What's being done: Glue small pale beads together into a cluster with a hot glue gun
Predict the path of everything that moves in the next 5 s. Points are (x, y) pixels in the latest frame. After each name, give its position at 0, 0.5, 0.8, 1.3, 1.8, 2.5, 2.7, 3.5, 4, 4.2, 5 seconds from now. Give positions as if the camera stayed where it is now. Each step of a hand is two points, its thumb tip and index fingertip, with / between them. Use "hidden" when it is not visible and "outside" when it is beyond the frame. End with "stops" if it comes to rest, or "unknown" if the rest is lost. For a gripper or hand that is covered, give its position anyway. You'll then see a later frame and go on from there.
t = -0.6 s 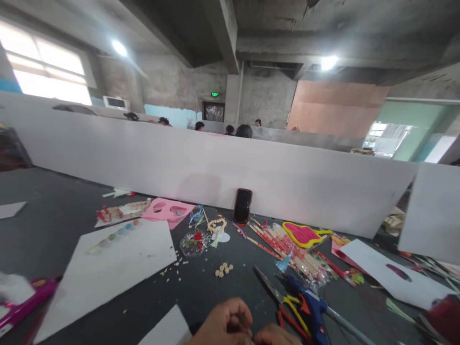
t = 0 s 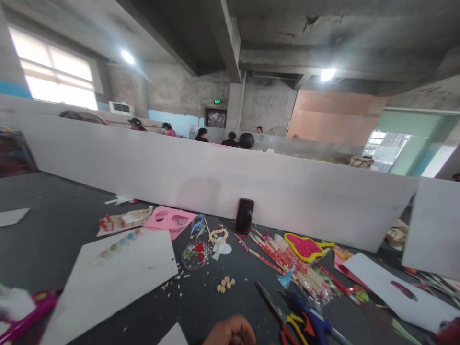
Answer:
blue hot glue gun: (312, 318) (312, 318) (312, 318) (312, 318) (312, 318) (312, 318) (312, 318) (314, 321) (315, 317) (300, 302) (292, 320)
small pale bead cluster: hidden outside (257, 342) (263, 344) outside (251, 308) stops
left hand: outside/(253, 344) outside/(250, 339) (243, 331)/(241, 317) (222, 301)/(227, 293) (230, 329)/(235, 333) (223, 337)/(230, 331) (221, 336)/(229, 332) (223, 341)/(226, 340) (226, 325)/(229, 334) (227, 318)/(231, 323) (225, 339)/(228, 340)

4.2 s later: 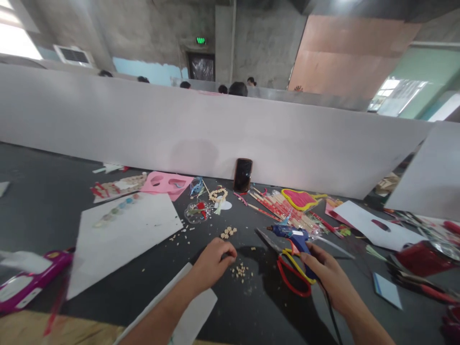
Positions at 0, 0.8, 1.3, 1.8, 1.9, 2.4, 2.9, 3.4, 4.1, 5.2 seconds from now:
blue hot glue gun: (296, 241) (288, 252) (284, 256) (279, 259) (280, 258) (279, 258) (279, 258) (279, 258) (281, 255) (303, 251)
small pale bead: hidden hidden (240, 262) (241, 251) stops
left hand: (232, 256)/(236, 259) (232, 269)/(234, 270) (240, 259)/(240, 262) (241, 249)/(239, 254) (241, 250)/(239, 253) stops
right hand: (301, 251)/(298, 244) (284, 263)/(282, 259) (283, 267)/(279, 266) (278, 268)/(272, 273) (278, 267)/(273, 271) (278, 267)/(274, 272) (277, 268)/(273, 273) (278, 269)/(273, 272) (282, 261)/(276, 268) (261, 246)/(259, 246)

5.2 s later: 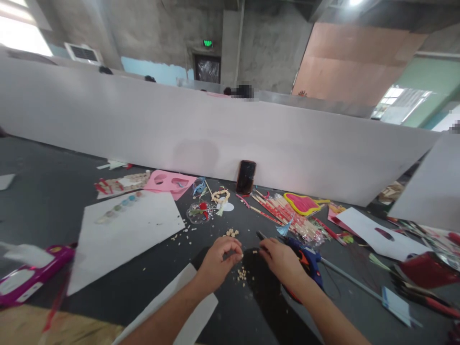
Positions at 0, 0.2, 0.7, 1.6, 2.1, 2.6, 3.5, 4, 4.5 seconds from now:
small pale bead cluster: (255, 252) (257, 251) (258, 254) (255, 272) (254, 274) (256, 272) (254, 276) stops
small pale bead: (242, 255) (243, 255) (245, 259) (253, 272) (253, 274) stops
left hand: (241, 254)/(241, 257) (241, 254)/(242, 257) (243, 257)/(243, 262) (251, 270)/(253, 274) (250, 270)/(254, 275) (250, 267)/(250, 267) (255, 272)/(254, 279) stops
right hand: (263, 250)/(261, 250) (254, 252)/(258, 251) (260, 256)/(259, 256) (257, 272)/(255, 274) (255, 273)/(254, 276) (258, 272)/(256, 273) (256, 280)/(253, 278) (257, 282)/(254, 274) (257, 281)/(253, 279)

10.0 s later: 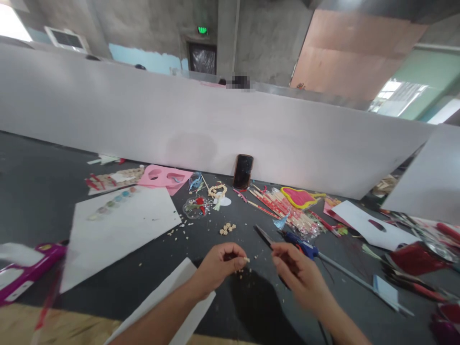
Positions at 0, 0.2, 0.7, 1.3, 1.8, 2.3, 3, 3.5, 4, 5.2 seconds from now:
blue hot glue gun: (303, 247) (303, 247) (306, 255) (304, 262) (290, 267) (287, 268) (287, 268) (290, 266) (309, 254) (307, 265)
left hand: (249, 260)/(246, 261) (247, 256)/(244, 258) (246, 255)/(244, 256) (245, 252)/(243, 253) (247, 256)/(244, 257) (247, 257)/(244, 258) (248, 258)/(244, 259) (247, 257)/(244, 259) (246, 252)/(243, 255) (248, 266)/(245, 266)
right hand: (277, 258)/(274, 250) (319, 254)/(319, 257) (310, 261)/(312, 271) (302, 269)/(292, 273) (288, 282)/(278, 285) (284, 283)/(276, 287) (283, 282)/(275, 287) (286, 278)/(278, 282) (310, 250)/(295, 263) (254, 266)/(252, 270)

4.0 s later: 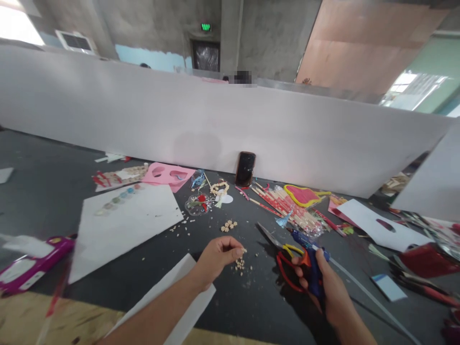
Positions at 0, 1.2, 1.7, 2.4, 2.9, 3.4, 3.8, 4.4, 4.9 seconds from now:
blue hot glue gun: (310, 253) (309, 263) stops
small pale bead cluster: (245, 250) (247, 263) (247, 265) (248, 265) (248, 265) (248, 266) (249, 265) (248, 264) (249, 284)
small pale bead: (245, 250) (246, 263) (247, 265) (247, 265) (247, 265) (247, 266) (248, 265) (248, 264) (249, 284)
left hand: (245, 249)/(243, 253) (247, 264)/(245, 263) (249, 267)/(246, 266) (249, 265)/(246, 264) (250, 266)/(246, 264) (250, 266)/(246, 266) (248, 264)/(246, 265) (247, 263)/(247, 262) (251, 282)/(249, 280)
right hand: (312, 249)/(297, 262) (253, 264)/(251, 268) (250, 267)/(249, 272) (251, 266)/(249, 271) (252, 265)/(250, 273) (252, 267)/(250, 272) (255, 265)/(251, 268) (259, 269)/(254, 248) (319, 280)/(314, 274)

